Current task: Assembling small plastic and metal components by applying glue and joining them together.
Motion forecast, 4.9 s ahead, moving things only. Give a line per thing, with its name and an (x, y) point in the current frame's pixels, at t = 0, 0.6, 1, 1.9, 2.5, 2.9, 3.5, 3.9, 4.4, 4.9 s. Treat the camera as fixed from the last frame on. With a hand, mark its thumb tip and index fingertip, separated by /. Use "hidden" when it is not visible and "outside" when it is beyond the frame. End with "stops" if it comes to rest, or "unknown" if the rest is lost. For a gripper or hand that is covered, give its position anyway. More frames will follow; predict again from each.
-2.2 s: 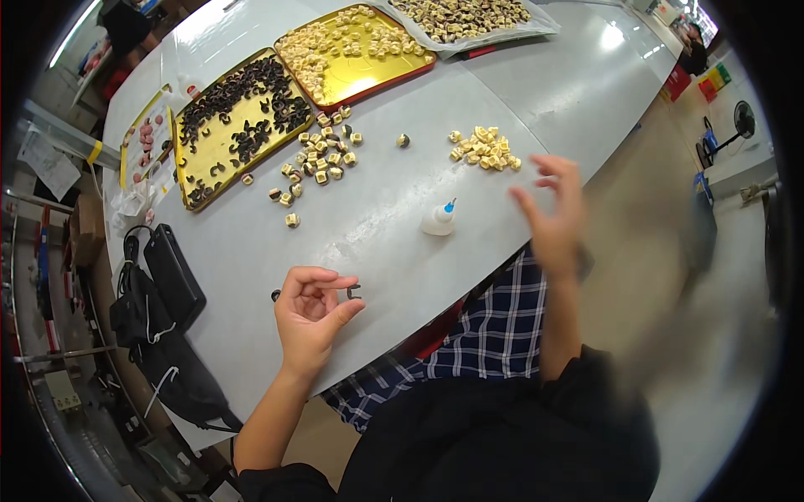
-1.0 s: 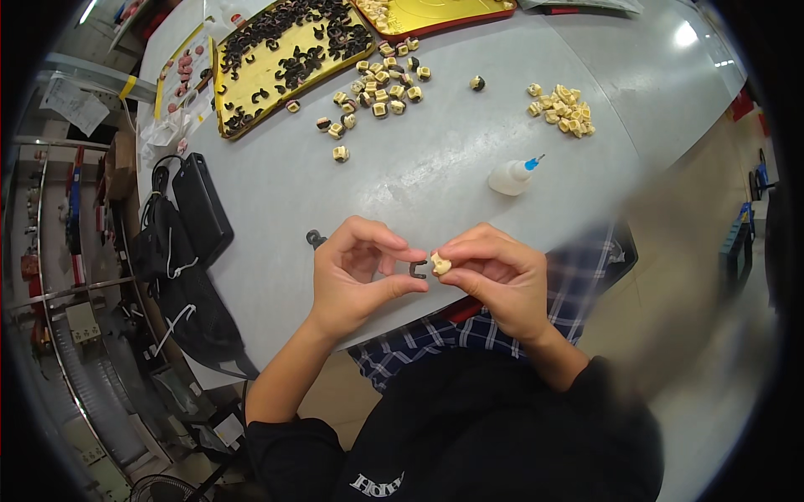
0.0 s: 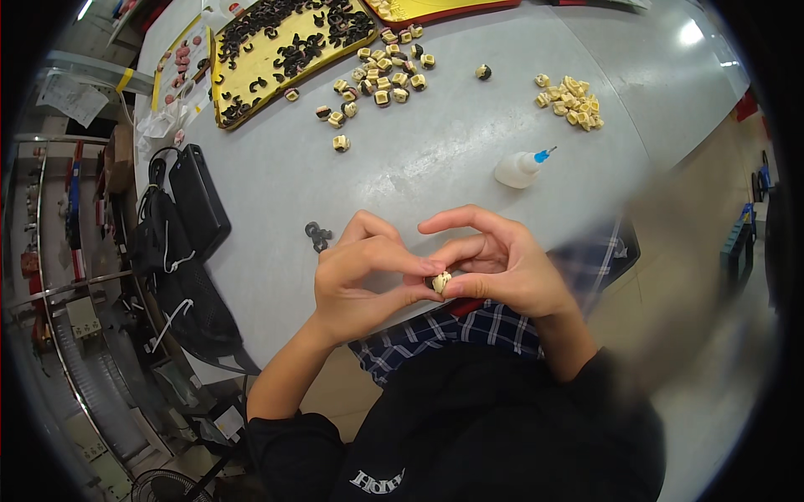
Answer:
dark C-shaped plastic clip: (431, 281) (436, 278) (360, 183) (369, 196) (381, 178) stops
cream plastic toy piece: (442, 281) (443, 278) (367, 176) (364, 193) (379, 178) stops
glue bottle with blue nozzle: (519, 168) (519, 168) (519, 168) (519, 168) (519, 168) (524, 168) (536, 174) (509, 217) (508, 229) (491, 236)
dark C-shaped plastic clip: hidden hidden hidden hidden hidden hidden (384, 239) (396, 255) (421, 257) (426, 265)
left hand: (435, 297)/(427, 265) (434, 278)/(439, 257) (371, 198)/(357, 181) (381, 222)/(359, 194) (337, 245)/(326, 233) (347, 226)/(343, 220) (388, 256)/(373, 246) (414, 270)/(384, 227) (434, 271)/(418, 216) (438, 279)/(409, 229)
right hand: (448, 289)/(430, 225) (452, 286)/(446, 217) (457, 265)/(466, 229) (462, 262)/(465, 234) (547, 204)/(595, 175) (510, 180)/(530, 136) (528, 178)/(527, 136) (529, 211)/(507, 176) (533, 217)/(522, 192) (509, 226)/(512, 199)

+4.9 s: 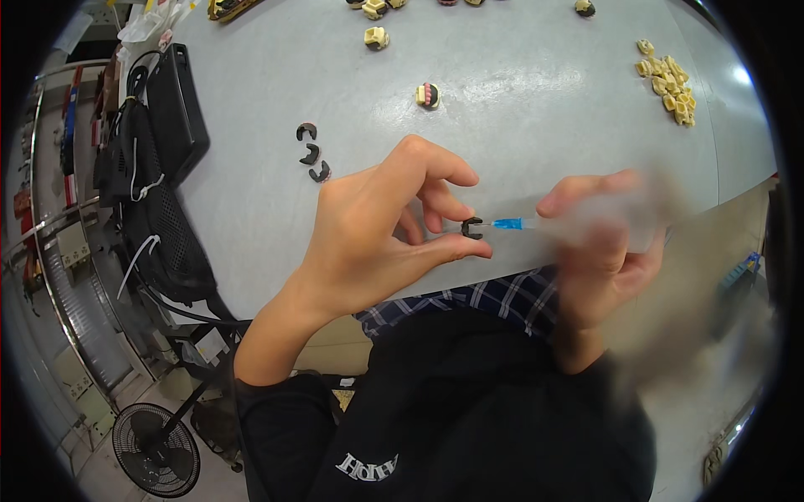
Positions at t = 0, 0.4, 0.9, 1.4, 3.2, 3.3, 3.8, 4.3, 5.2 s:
glue bottle with blue nozzle: (588, 223) (586, 223) (581, 230) (577, 229) (623, 155) stops
dark C-shaped plastic clip: (471, 228) (473, 228) (471, 226) (471, 223) (458, 209) (456, 212) (460, 220) (445, 213) (429, 207)
cream plastic toy piece: hidden hidden hidden hidden hidden hidden (537, 267) (503, 239) (490, 202)
left hand: (479, 248)/(460, 176) (480, 247)/(464, 177) (479, 244)/(459, 185) (482, 244)/(460, 189) (466, 228)/(446, 181) (465, 229)/(444, 181) (466, 239)/(451, 188) (456, 228)/(429, 174) (446, 219)/(408, 169)
right hand: (613, 218)/(612, 177) (608, 218)/(611, 177) (621, 219)/(616, 177) (615, 217)/(612, 177) (719, 173)/(724, 166) (710, 209)/(719, 201) (543, 283)/(559, 268) (505, 254)/(512, 222) (504, 211)/(501, 184)

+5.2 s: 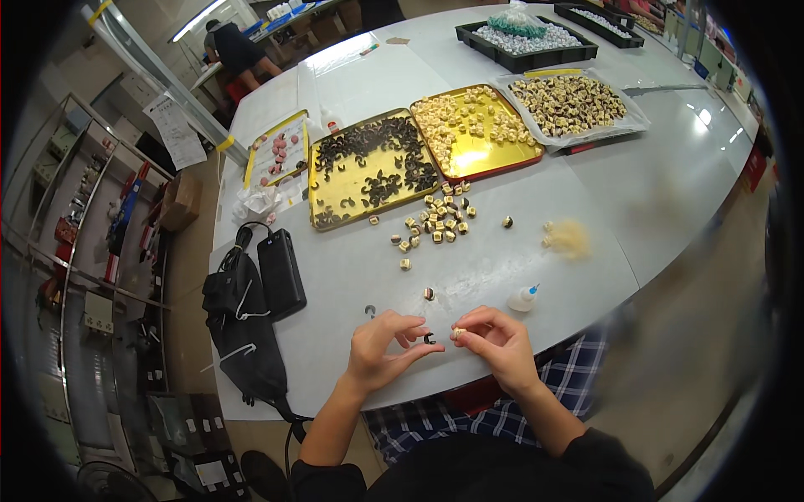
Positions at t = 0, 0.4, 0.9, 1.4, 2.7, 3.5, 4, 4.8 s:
dark C-shaped plastic clip: (428, 339) (418, 328) (421, 331) (423, 335) (437, 332) (445, 332) (443, 321) (450, 320)
cream plastic toy piece: (456, 334) (442, 320) (429, 331) (430, 334) (442, 332) (448, 330) (446, 318) (448, 315)
right hand: (463, 337)/(460, 325) (448, 326)/(450, 306) (437, 334)/(436, 314) unknown

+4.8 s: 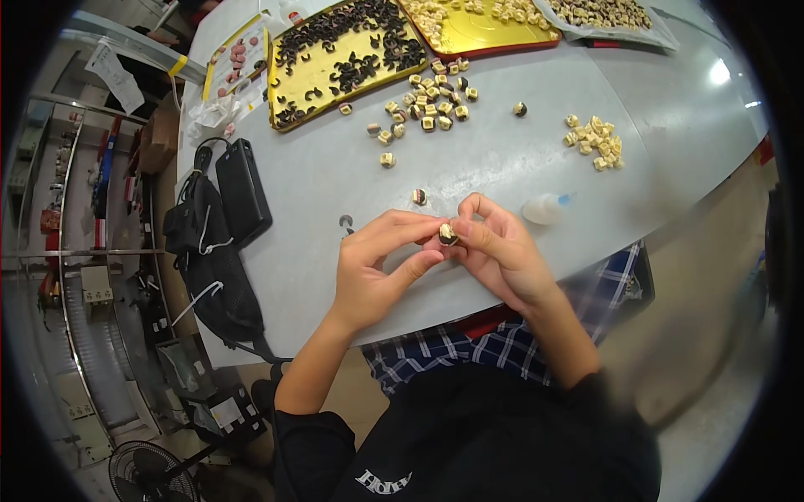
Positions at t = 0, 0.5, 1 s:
cream plastic toy piece: (446, 231) (448, 228) (441, 257)
left hand: (438, 255)/(443, 226) (414, 246)/(408, 238) (434, 267)/(422, 238)
right hand: (465, 225)/(467, 223) (466, 221)/(464, 219) (449, 263)/(480, 225)

